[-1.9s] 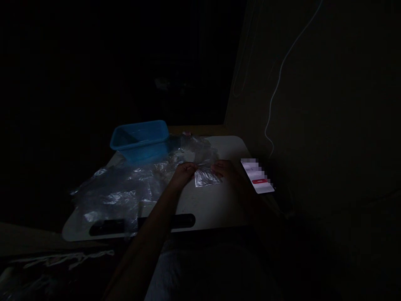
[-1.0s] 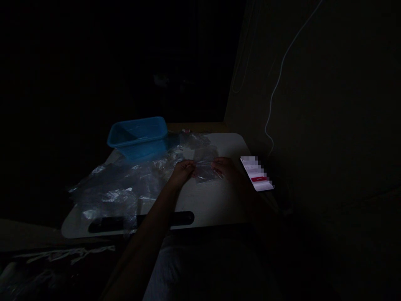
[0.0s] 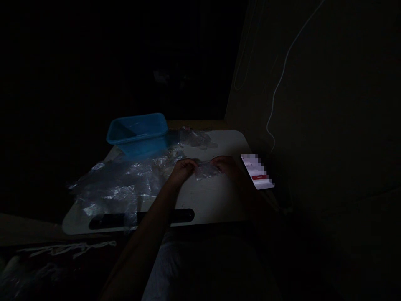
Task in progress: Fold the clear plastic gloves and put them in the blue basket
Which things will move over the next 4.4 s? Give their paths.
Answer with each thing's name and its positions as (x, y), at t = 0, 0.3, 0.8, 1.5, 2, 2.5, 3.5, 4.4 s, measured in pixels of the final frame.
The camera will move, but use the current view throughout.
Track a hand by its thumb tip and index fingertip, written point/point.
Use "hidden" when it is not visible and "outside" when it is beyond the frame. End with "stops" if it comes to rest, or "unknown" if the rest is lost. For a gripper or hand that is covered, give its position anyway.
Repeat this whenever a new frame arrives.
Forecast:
left hand: (195, 165)/(196, 167) (196, 166)/(199, 167) (202, 170)/(203, 160) (204, 174)/(200, 161) (203, 175)/(200, 161) (206, 173)/(200, 161) (202, 171)/(200, 161) (202, 172)/(200, 161)
right hand: (213, 162)/(211, 163) (212, 163)/(211, 163) (216, 163)/(212, 155) (205, 172)/(201, 157) (203, 177)/(200, 164) (210, 172)/(208, 161) (205, 172)/(201, 160) (208, 169)/(208, 158)

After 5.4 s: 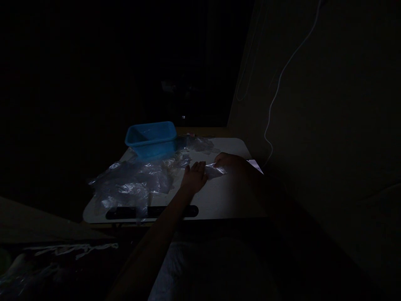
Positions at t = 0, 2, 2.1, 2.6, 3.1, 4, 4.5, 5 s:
clear plastic glove: (213, 171) (153, 129) (151, 131) (151, 140) (153, 141) (150, 143) hidden hidden
blue plastic basket: (152, 140) hidden (158, 141) stops
right hand: (215, 166)/(214, 164) (163, 128)/(164, 129) (160, 131)/(160, 131) (162, 139)/(160, 139) stops

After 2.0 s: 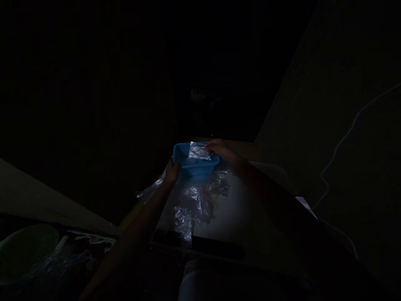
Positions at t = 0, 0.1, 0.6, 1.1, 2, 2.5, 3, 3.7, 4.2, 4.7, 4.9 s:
clear plastic glove: (200, 151) (196, 152) (193, 159) (195, 160) (193, 163) hidden hidden (191, 162) stops
right hand: (205, 148)/(206, 149) (201, 149)/(202, 150) (200, 156)/(199, 156) stops

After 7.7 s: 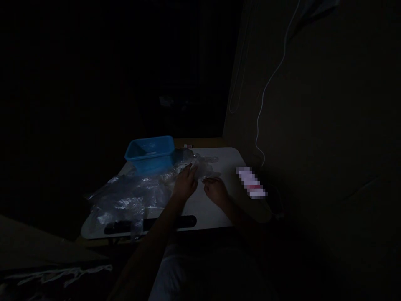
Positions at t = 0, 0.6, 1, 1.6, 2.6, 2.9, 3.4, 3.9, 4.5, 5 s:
clear plastic glove: (200, 167) (200, 170) (204, 175) (206, 170) (202, 185) (201, 186) (209, 170) (212, 172) (212, 184) (214, 184)
left hand: (194, 180)/(197, 168) (198, 180)/(195, 182) (201, 178)/(203, 171) (197, 164)/(196, 169) (182, 167)/(182, 169) (180, 167)/(180, 168) (187, 164)/(187, 167) (196, 182)/(194, 181) unknown
right hand: (205, 185)/(201, 183) (206, 182)/(204, 183) (209, 176)/(206, 176) (212, 166)/(210, 166) (209, 178)/(207, 171) (212, 175)/(214, 176) (222, 156)/(222, 159) (227, 180)/(227, 181) (231, 201)/(229, 203) (225, 197)/(218, 191)

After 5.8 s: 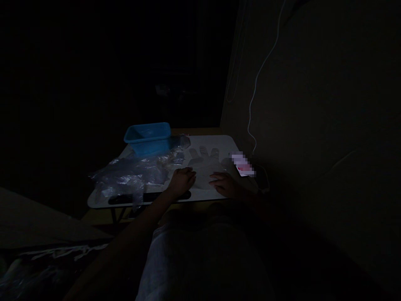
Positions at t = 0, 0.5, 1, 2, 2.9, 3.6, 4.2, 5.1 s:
left hand: (195, 177)/(197, 174) (194, 179)/(196, 174) (197, 184)/(195, 171) (190, 167)/(190, 164) (192, 169)/(193, 168) (192, 170)/(194, 165) (194, 171)/(196, 166) (191, 167)/(191, 161)
right hand: (215, 187)/(208, 185) (221, 183)/(220, 189) (214, 174)/(208, 170) (206, 164)/(201, 162) stops

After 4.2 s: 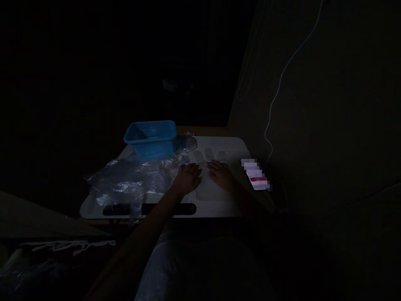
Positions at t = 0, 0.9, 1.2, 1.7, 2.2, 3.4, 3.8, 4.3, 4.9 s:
clear plastic glove: (207, 173) (207, 173) (207, 172) (208, 173) (207, 175) (209, 171) (215, 170) (210, 169) (206, 172)
left hand: (200, 178)/(203, 171) (196, 173)/(197, 166) (197, 175)/(198, 170) (196, 174)/(197, 170) (181, 174)/(183, 173) (190, 169)/(193, 161) (206, 191)/(209, 183) (201, 175)/(203, 171) (194, 168)/(194, 161)
right hand: (209, 173)/(204, 168) (211, 172)/(207, 168) (212, 172)/(207, 167) (213, 175)/(211, 176) (195, 169)/(200, 168) (228, 166)/(229, 169) unknown

